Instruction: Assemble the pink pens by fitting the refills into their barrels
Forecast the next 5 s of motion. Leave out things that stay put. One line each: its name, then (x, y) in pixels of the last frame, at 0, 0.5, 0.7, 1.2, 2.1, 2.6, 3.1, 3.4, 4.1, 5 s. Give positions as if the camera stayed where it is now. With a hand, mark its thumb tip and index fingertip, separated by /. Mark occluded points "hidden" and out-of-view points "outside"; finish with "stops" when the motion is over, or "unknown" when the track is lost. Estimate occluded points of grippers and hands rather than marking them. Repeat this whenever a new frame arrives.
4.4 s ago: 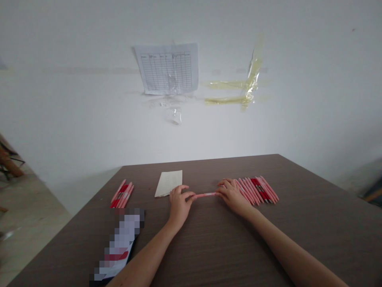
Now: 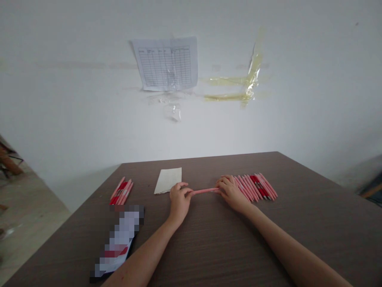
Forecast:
pink pen: (207, 191) (207, 192) (207, 190) (208, 190) (208, 191) (210, 187) (218, 186) (227, 187) (229, 186) (231, 185)
cream paper sheet: (169, 180) (169, 180) (169, 180) (169, 180) (169, 180) (169, 180) (169, 180) (169, 180) (171, 180) (180, 180)
right hand: (216, 190)/(215, 190) (214, 191)/(215, 190) (216, 192)/(216, 188) (216, 190)/(216, 189) (216, 189)/(216, 191) (217, 182)/(218, 183) (224, 177)/(225, 180) (231, 173)/(230, 176) (238, 170)/(238, 179) (239, 170)/(239, 176)

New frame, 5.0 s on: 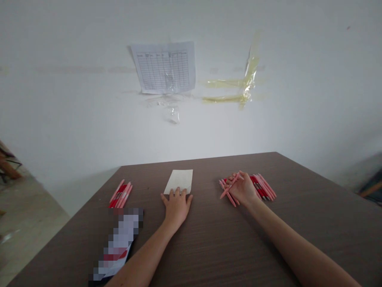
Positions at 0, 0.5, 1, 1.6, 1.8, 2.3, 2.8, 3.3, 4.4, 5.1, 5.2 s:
pink pen: (230, 186) (231, 183) (232, 184) (225, 177) (226, 178) (224, 184) (222, 185) (219, 190) stops
cream paper sheet: (180, 182) (190, 184) (192, 184) (200, 188) (202, 189) (206, 193) stops
left hand: (191, 195)/(186, 191) (200, 199)/(199, 194) (191, 198)/(192, 193) (191, 197)/(195, 192) (194, 200)/(197, 194) (199, 205)/(203, 198) (199, 203)/(201, 198) (200, 203)/(198, 193) (200, 203)/(199, 194) (203, 205)/(201, 196) (203, 205)/(200, 196)
right hand: (237, 171)/(237, 177) (241, 166)/(235, 173) (232, 172)/(230, 172) (230, 173)/(224, 175) (223, 178)/(224, 177) (219, 183)/(218, 186) (215, 188)/(215, 190) (214, 193)/(212, 193) (213, 192)/(212, 192) (213, 192)/(211, 197) (213, 191)/(211, 197)

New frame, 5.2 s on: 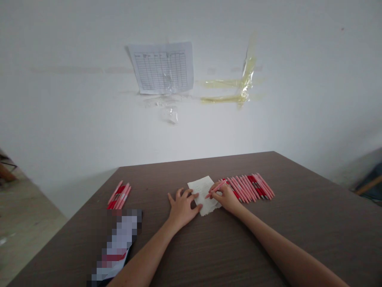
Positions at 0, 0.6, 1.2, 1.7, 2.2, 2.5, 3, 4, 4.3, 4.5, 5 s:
pink pen: (217, 189) (217, 189) (218, 188) (222, 182) (230, 178) (230, 180) (232, 182) (231, 178) (229, 175) (230, 173) (251, 175)
cream paper sheet: (206, 195) (206, 195) (206, 195) (206, 194) (206, 195) (206, 195) (206, 195) (204, 196) (196, 194) (193, 193) (187, 189)
left hand: (202, 205)/(199, 196) (202, 205)/(199, 196) (201, 206)/(199, 196) (201, 206)/(199, 196) (201, 206)/(199, 196) (201, 205)/(198, 196) (200, 205)/(198, 196) (196, 201)/(196, 196) (199, 200)/(188, 194) (195, 200)/(185, 192) (188, 195)/(181, 189)
right hand: (211, 191)/(210, 197) (212, 191)/(211, 197) (214, 189)/(213, 196) (215, 183)/(213, 189) (226, 177)/(222, 179) (226, 175)/(226, 177) (242, 167)/(238, 179) (233, 170)/(231, 170) (227, 174)/(226, 171) (226, 175)/(225, 172) (251, 176)/(248, 172)

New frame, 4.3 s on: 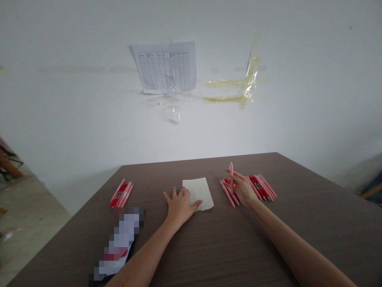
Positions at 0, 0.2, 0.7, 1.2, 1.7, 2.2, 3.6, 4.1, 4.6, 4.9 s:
pink pen: (232, 175) (232, 173) (253, 176) hidden hidden hidden (268, 185) stops
cream paper sheet: (198, 194) (194, 193) (189, 189) (189, 188) (189, 188) (180, 186) (176, 189) stops
pink pen: (128, 196) (128, 196) (128, 196) (128, 196) (128, 196) (128, 196) (130, 193) (149, 190) (171, 187) (185, 185)
left hand: (201, 200)/(189, 193) (197, 199)/(187, 191) (189, 195)/(182, 188) (189, 195)/(182, 188) (194, 196)/(189, 188) (185, 194)/(185, 189) (122, 194)/(120, 196) unknown
right hand: (229, 175)/(228, 171) (229, 175)/(228, 172) (254, 177)/(250, 173) (259, 178)/(256, 178) (257, 177)/(256, 177) (253, 176)/(255, 177) (231, 180)/(230, 181) (232, 179)/(232, 180) (232, 180)/(231, 181) (226, 183)/(224, 181)

